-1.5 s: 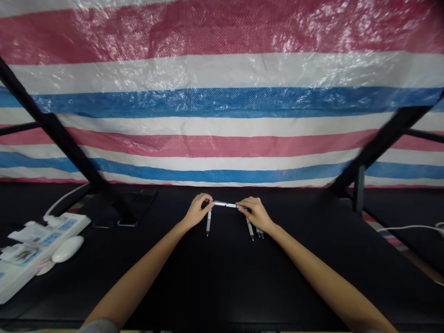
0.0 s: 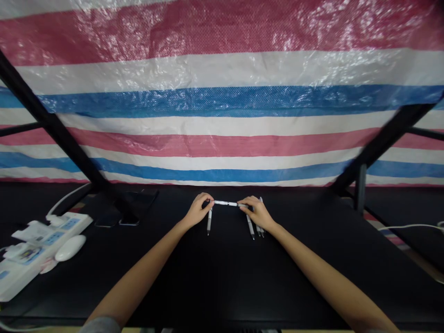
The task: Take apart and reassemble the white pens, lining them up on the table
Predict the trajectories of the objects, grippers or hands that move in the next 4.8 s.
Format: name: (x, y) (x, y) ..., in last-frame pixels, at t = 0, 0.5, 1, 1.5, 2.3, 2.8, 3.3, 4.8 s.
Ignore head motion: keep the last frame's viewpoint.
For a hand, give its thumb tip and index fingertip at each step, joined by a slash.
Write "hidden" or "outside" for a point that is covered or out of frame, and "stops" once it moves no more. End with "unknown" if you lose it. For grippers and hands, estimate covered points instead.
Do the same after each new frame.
white pen with grey grip: (230, 203) (230, 204) (228, 204) (221, 197) (223, 200) (225, 202) (229, 206) (229, 203)
left hand: (213, 201)/(213, 203) (214, 202)/(214, 205) (211, 198)/(210, 208) (199, 190)/(200, 200) (203, 192)/(202, 201) (206, 194)/(204, 206) (213, 202)/(213, 208) (212, 201)/(212, 201)

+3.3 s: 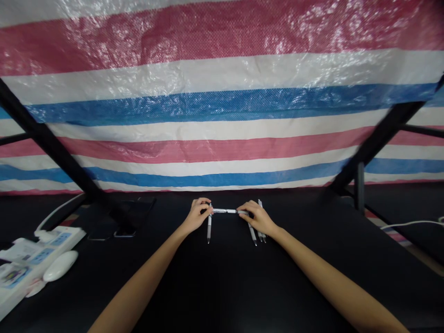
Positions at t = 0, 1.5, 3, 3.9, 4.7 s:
right hand: (240, 213)/(236, 212) (240, 211)/(241, 210) (239, 211)/(240, 211) (242, 206)/(245, 218) (244, 204)/(248, 218)

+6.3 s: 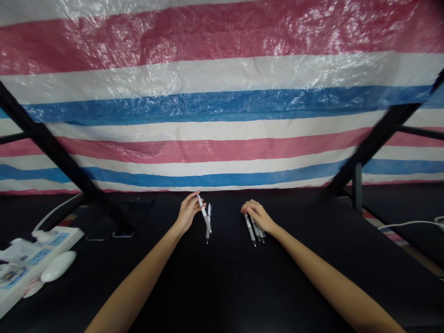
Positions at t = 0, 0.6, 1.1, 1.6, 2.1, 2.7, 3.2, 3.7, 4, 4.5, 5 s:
white pen with grey grip: (205, 214) (198, 220) (198, 219) (197, 221) (198, 218) (197, 221) (197, 220) (198, 221) (205, 221) (204, 226) (203, 226)
left hand: (200, 195)/(200, 191) (202, 199)/(204, 197) (202, 198)/(203, 196) (203, 199)/(204, 197) (201, 198)/(203, 194) (202, 198)/(203, 197) (201, 198)/(202, 196) (203, 199)/(203, 198) (206, 200)/(208, 197) (206, 205)/(210, 203) (206, 205)/(210, 205)
right hand: (246, 206)/(242, 214) (252, 198)/(246, 209) (255, 194)/(248, 207) (255, 194)/(248, 207) (255, 195)/(248, 207) (255, 194)/(248, 207) (254, 195)/(248, 208) (253, 195)/(247, 207) (253, 195)/(248, 208) (250, 197)/(247, 209) (239, 212)/(242, 215)

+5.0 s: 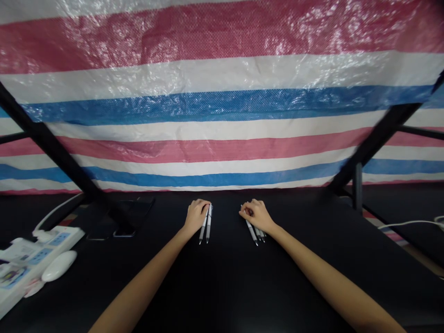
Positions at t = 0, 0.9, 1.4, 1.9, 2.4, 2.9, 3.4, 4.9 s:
white pen with grey grip: (250, 226) (255, 213) (257, 205) (249, 198) (238, 203) (233, 209) (231, 206) (231, 206)
left hand: (207, 205)/(211, 205) (215, 211)/(213, 203) (210, 212)/(213, 207) (210, 211)/(213, 206) (212, 209)/(214, 204) (217, 211)/(218, 211) (212, 205)/(213, 207) (212, 206)/(213, 207)
right hand: (240, 212)/(242, 214) (251, 202)/(250, 200) (255, 196)/(253, 191) (249, 199)/(245, 194) (245, 205)/(238, 201) (241, 211)/(234, 206) stops

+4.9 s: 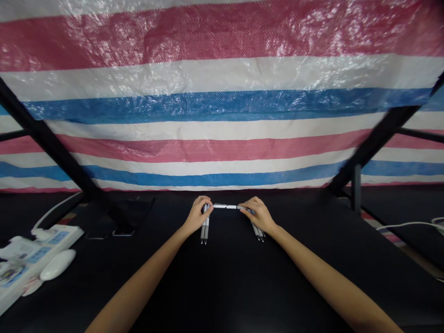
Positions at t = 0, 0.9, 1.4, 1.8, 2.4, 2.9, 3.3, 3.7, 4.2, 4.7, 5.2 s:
white pen with grey grip: (230, 206) (230, 207) (230, 207) (230, 206) (230, 206) (228, 207) (223, 205) (220, 203) (221, 205) (223, 205) (228, 208)
left hand: (212, 206)/(212, 206) (210, 203)/(210, 212) (210, 203)/(210, 212) (211, 204)/(211, 210) (211, 203)/(211, 209) (207, 200)/(207, 211) (200, 197)/(197, 208) (196, 196)/(194, 207) (197, 196)/(195, 207) (201, 196)/(200, 208) (209, 203)/(211, 210)

